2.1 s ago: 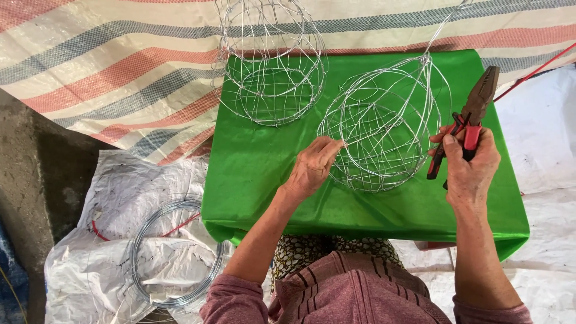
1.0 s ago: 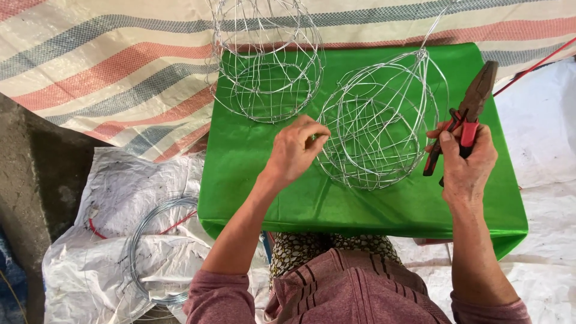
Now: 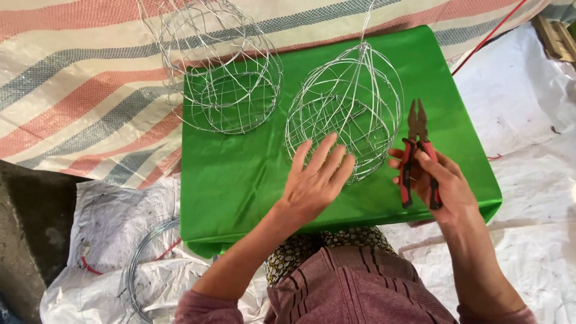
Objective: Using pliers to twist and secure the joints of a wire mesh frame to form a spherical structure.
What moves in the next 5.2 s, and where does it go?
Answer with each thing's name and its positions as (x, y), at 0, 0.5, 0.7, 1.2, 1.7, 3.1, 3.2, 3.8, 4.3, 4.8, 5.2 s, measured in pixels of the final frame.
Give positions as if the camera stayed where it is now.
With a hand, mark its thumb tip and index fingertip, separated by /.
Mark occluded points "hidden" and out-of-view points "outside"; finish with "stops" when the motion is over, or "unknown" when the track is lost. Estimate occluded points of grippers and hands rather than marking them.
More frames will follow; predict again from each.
round wire basket with hook: (346, 117) (343, 114) (336, 108) (342, 113) (341, 114) (342, 120) (341, 120) (348, 112) (361, 103) (304, 147) (300, 147)
red and black pliers: (419, 148) (407, 150) (398, 154) (418, 129) (408, 127) (422, 124) (420, 120) (426, 111) (447, 112) (368, 163) (366, 162)
left hand: (342, 159)/(348, 157) (345, 162)/(335, 166) (344, 155)/(331, 161) (349, 159)/(334, 164) (353, 156)/(335, 162) (330, 170)/(320, 156) (311, 161)/(301, 146) (296, 132)/(299, 120) (296, 120)/(304, 109) (244, 151)/(249, 139) (322, 193)/(304, 177)
right hand: (419, 155)/(405, 146) (400, 165)/(402, 157) (390, 166)/(393, 163) (396, 136)/(409, 135) (391, 141)/(403, 137) (404, 133)/(412, 132) (403, 131)/(412, 129) (409, 128)/(418, 120) (424, 137)/(436, 128) (363, 183)/(365, 178) (357, 183)/(363, 178)

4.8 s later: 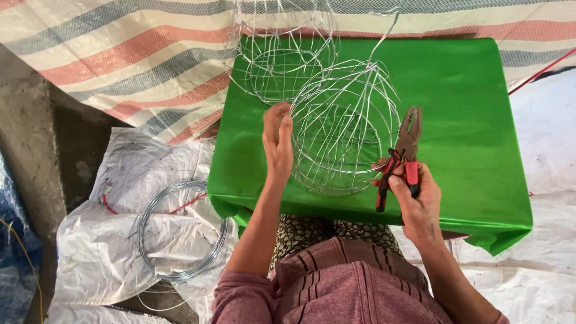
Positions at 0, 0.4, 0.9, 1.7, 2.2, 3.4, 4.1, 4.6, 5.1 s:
round wire basket with hook: (344, 128) (334, 130) (338, 127) (342, 122) (333, 125) (311, 150) (327, 134) (355, 128) (395, 120)
red and black pliers: (403, 157) (402, 156) (404, 155) (403, 157) (404, 156) (411, 142) (419, 147) (431, 135) (456, 120)
left hand: (286, 119)/(292, 110) (352, 175)/(337, 156) (351, 173)/(336, 172) (349, 170)/(336, 171) (349, 168)/(336, 166) (140, 196)/(140, 189) (185, 178)/(183, 171) (166, 128)/(171, 115) (321, 120)/(340, 95)
right hand: (393, 176)/(396, 172) (388, 174)/(394, 171) (385, 172)/(394, 173) (385, 172)/(396, 174) (386, 170)/(396, 172) (402, 146)/(408, 129) (406, 160)/(409, 151) (419, 147)/(420, 138) (441, 133)/(446, 133)

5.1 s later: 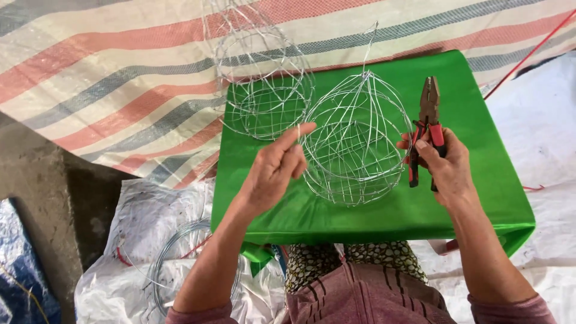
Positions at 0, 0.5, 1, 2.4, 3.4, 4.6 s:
round wire basket with hook: (357, 140) (352, 134) (352, 134) (342, 130) (350, 130) (351, 140)
red and black pliers: (428, 128) (477, 132) (395, 173) (438, 119) (423, 148) (424, 157)
long wire strand: (304, 148) (347, 151) (371, 174) (236, 203) (269, 218) (286, 159)
left hand: (297, 147)/(311, 123) (345, 134)/(356, 137) (369, 153)/(379, 148) (279, 148)/(279, 144) (323, 176)/(323, 157) (318, 108)/(320, 109)
right hand: (416, 142)/(421, 141) (450, 145)/(462, 135) (378, 202)/(388, 200) (423, 129)/(431, 123) (417, 161)/(436, 153) (389, 82)/(380, 83)

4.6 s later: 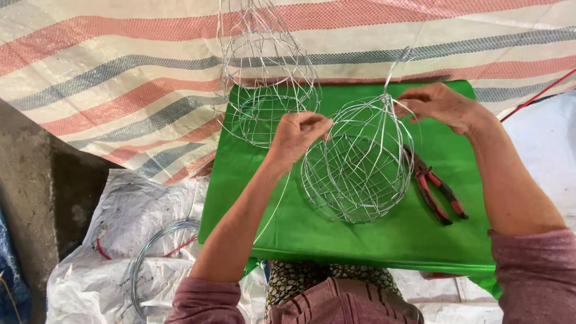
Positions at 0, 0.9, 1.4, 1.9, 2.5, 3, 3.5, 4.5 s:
round wire basket with hook: (358, 159) (362, 195) (356, 193) (340, 204) (284, 210) (328, 162) (325, 164) (332, 171)
open-topped wire mesh frame: (270, 86) (270, 86) (270, 86) (261, 89) (321, 74) (461, 71) (471, 69) (471, 69)
long wire strand: (290, 173) (298, 161) (297, 166) (249, 198) (212, 214) (244, 139) (261, 129) (270, 122)
left hand: (329, 124)/(330, 125) (326, 161)/(328, 168) (322, 169)/(326, 177) (281, 203)/(287, 213) (221, 213)/(223, 213) (268, 141)/(267, 151) (277, 137)/(279, 139) (287, 132)/(290, 134)
right hand: (403, 104)/(393, 104) (362, 116)/(356, 113) (315, 97)/(313, 74) (294, 97)/(294, 101) (377, 54)/(377, 72) (510, 88)/(503, 96) (442, 103)/(463, 81) (322, 105)/(325, 113)

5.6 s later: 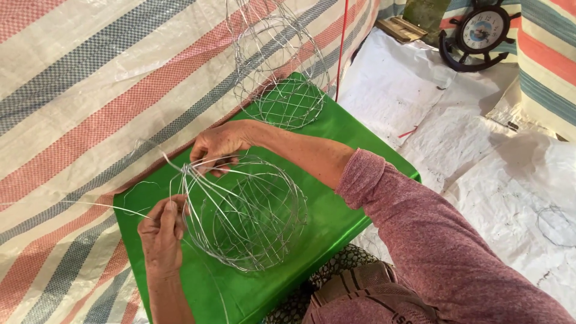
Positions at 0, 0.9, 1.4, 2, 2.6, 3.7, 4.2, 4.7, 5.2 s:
round wire basket with hook: (246, 213) (244, 206) (245, 201) (251, 202) stops
long wire strand: (153, 220) (162, 239) (144, 245) (181, 227) (185, 224) (157, 236) (155, 244) (149, 289) (100, 282)
left hand: (173, 205)/(184, 199) (189, 219)/(176, 208) (141, 229)/(142, 216) (195, 218)/(182, 196) (196, 217)/(190, 199) (159, 243)/(160, 223) (152, 258)/(152, 234) (137, 309)/(155, 284) (93, 303)/(108, 279)
right hand: (200, 176)/(204, 177) (204, 165)/(205, 164) (208, 157)/(203, 159) (217, 167)/(207, 167) (215, 175)/(203, 175) (224, 172)/(210, 173) (221, 173)/(213, 171) (224, 152)/(219, 154) (228, 139)/(222, 144)

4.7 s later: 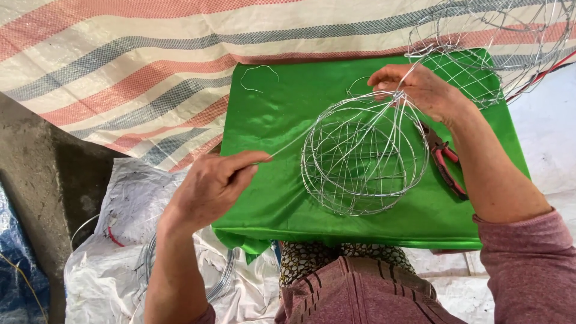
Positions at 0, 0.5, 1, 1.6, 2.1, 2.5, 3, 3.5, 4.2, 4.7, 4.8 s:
long wire strand: (265, 159) (235, 126) (292, 80) (328, 74) (340, 64) (346, 57) (339, 49) (328, 58) (328, 84) (316, 84) (312, 86)
left hand: (249, 168)/(271, 160) (224, 139)/(240, 128) (294, 84)/(307, 89) (329, 75)/(341, 89) (334, 61)/(346, 72) (341, 57)/(344, 69) (336, 49)/(337, 63) (324, 59)/(326, 74) (325, 84)/(331, 92) (310, 85)/(314, 94) (304, 87)/(309, 95)
right hand: (378, 86)/(370, 84) (392, 75)/(382, 77) (408, 74)/(398, 69) (390, 92)/(386, 96) (391, 91)/(397, 107) (391, 89)/(402, 102) (386, 83)/(387, 96) (378, 88)/(391, 102) (392, 96)/(381, 104) (419, 97)/(411, 88) (423, 113)/(418, 101)

